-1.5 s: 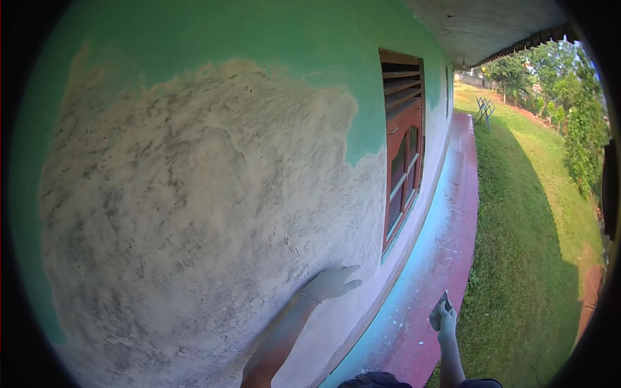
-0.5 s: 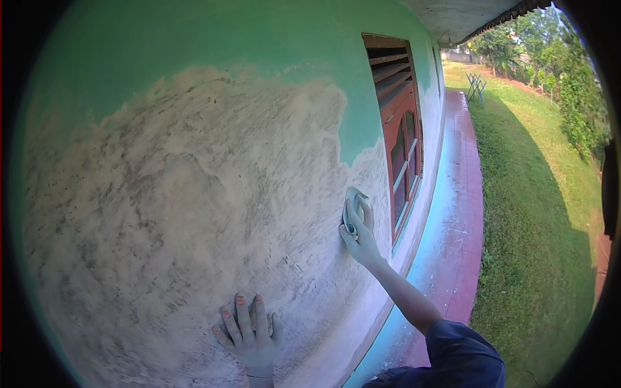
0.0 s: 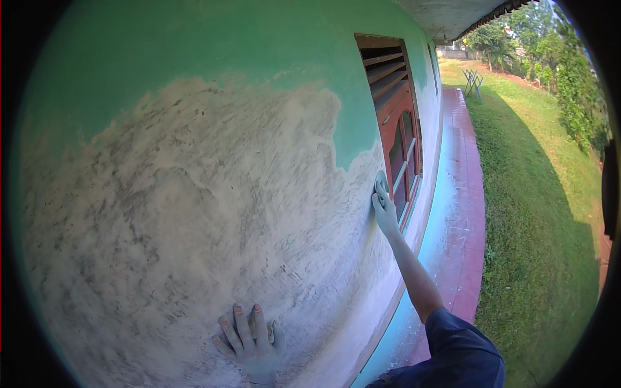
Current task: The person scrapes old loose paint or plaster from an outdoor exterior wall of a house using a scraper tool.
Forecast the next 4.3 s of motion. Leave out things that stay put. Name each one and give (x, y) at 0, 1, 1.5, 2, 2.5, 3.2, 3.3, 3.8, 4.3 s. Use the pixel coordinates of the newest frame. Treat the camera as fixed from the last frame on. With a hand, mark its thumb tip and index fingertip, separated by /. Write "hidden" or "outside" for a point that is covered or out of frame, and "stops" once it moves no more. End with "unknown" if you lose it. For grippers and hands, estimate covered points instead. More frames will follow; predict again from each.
folded sandpaper sheet: (380, 186) (383, 148) (378, 151) (370, 164) (384, 135) (375, 154) (363, 157) (369, 153) (340, 183)
right hand: (373, 196)/(376, 183) (378, 152)/(379, 140) (373, 156)/(377, 143) (364, 174)/(367, 158) (376, 141)/(378, 132) (366, 157)/(368, 154) (355, 153)/(359, 145) (356, 155)/(360, 149) (334, 175)/(341, 156)

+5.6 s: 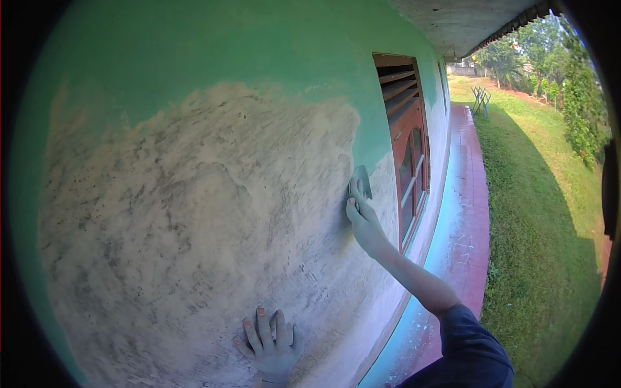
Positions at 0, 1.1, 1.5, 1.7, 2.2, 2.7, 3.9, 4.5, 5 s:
folded sandpaper sheet: (360, 184) outside outside outside outside outside outside outside outside
left hand: (289, 329)/(276, 314) outside outside outside outside outside outside outside outside
right hand: (347, 201)/(353, 180) outside outside outside outside outside outside outside outside

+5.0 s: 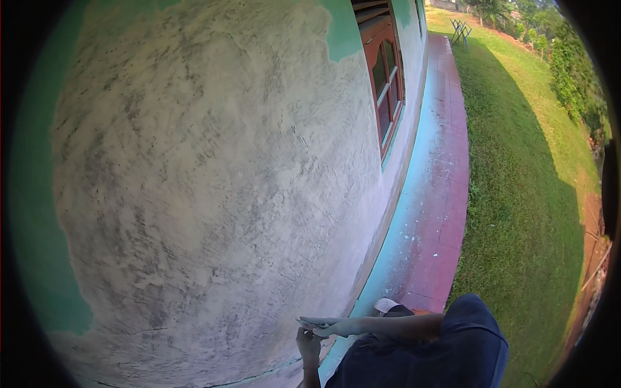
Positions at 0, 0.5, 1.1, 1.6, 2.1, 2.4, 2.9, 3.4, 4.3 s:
folded sandpaper sheet: (317, 325) (322, 307) (254, 178) (201, 170) (203, 169) (205, 168) (191, 170) (141, 195) (99, 282)
left hand: (318, 328)/(313, 329) (313, 321)/(306, 318) (154, 360)/(123, 362) (275, 336)/(251, 331) (169, 376)/(156, 365) (132, 355)/(105, 360) (176, 349)/(147, 357) (124, 313)/(83, 314) (197, 338)/(156, 339)
right hand: (311, 332)/(300, 320) (316, 307)/(302, 295) (246, 203)/(232, 159) (195, 199)/(183, 156) unknown

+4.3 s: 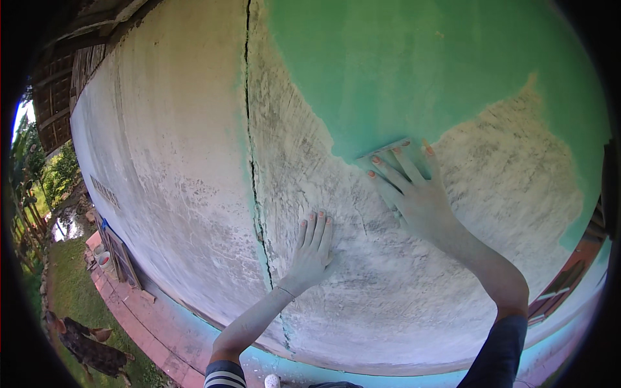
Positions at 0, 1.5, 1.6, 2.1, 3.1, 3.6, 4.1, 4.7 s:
folded sandpaper sheet: (393, 169) (364, 153) (418, 183) (385, 179) outside (516, 267) (525, 119) (556, 75)
left hand: (341, 255)/(325, 220) (342, 275)/(335, 242) (340, 276)/(339, 244) (337, 277)/(335, 246) (295, 298)/(299, 286) (390, 230)/(396, 195) (372, 244)/(379, 215) (377, 246)/(384, 219)
right hand: (390, 201)/(371, 178) (355, 189)/(331, 161) (406, 219)/(390, 189) (378, 217)/(360, 186) (403, 380)/(403, 387) (511, 272)/(517, 254) (517, 117)/(527, 100) (547, 75)/(554, 62)

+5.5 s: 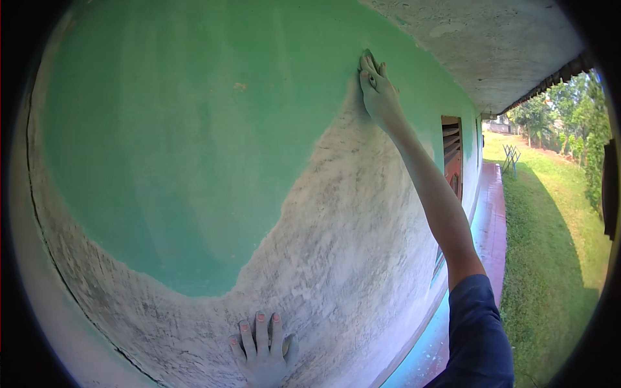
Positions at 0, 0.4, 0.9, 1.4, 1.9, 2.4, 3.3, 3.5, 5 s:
folded sandpaper sheet: (370, 68) (366, 72) (382, 46) (384, 45) (372, 73) (364, 128) (371, 112) (377, 71) (362, 100)
left hand: (292, 340)/(277, 316) (288, 340)/(273, 318) (288, 340)/(271, 318) (295, 341)/(278, 317) (286, 340)/(271, 319) (283, 342)/(268, 321) (282, 339)/(270, 318) (282, 339)/(271, 318) (278, 341)/(265, 321)
right hand: (364, 70)/(364, 57) (360, 69)/(360, 55) (370, 56)/(369, 45) (376, 50)/(374, 42) (366, 80)/(365, 65) (358, 126)/(355, 104) (361, 115)/(362, 90) (367, 83)/(368, 64) (357, 92)/(362, 74)

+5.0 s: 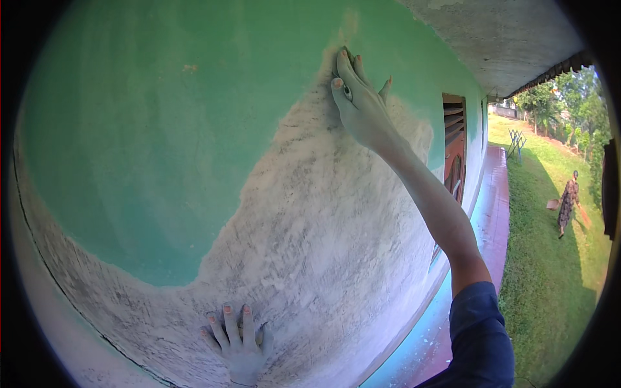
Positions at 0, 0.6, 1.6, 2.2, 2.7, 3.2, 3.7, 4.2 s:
folded sandpaper sheet: (346, 72) (364, 13) (343, 66) (357, 20) (342, 77) (390, 272) outside outside
left hand: (260, 328)/(245, 307) (264, 326)/(247, 306) (261, 326)/(244, 306) (261, 326)/(244, 306) (258, 328)/(241, 308) (265, 325)/(247, 304) (346, 86)/(321, 12) (417, 276)/(415, 247)
right hand: (339, 63)/(346, 43) (354, 20)/(359, 9) (338, 57)/(340, 36) (352, 23)/(356, 10) (338, 68)/(338, 45) (389, 290)/(385, 279) (448, 384)/(446, 387) (437, 380)/(435, 384)

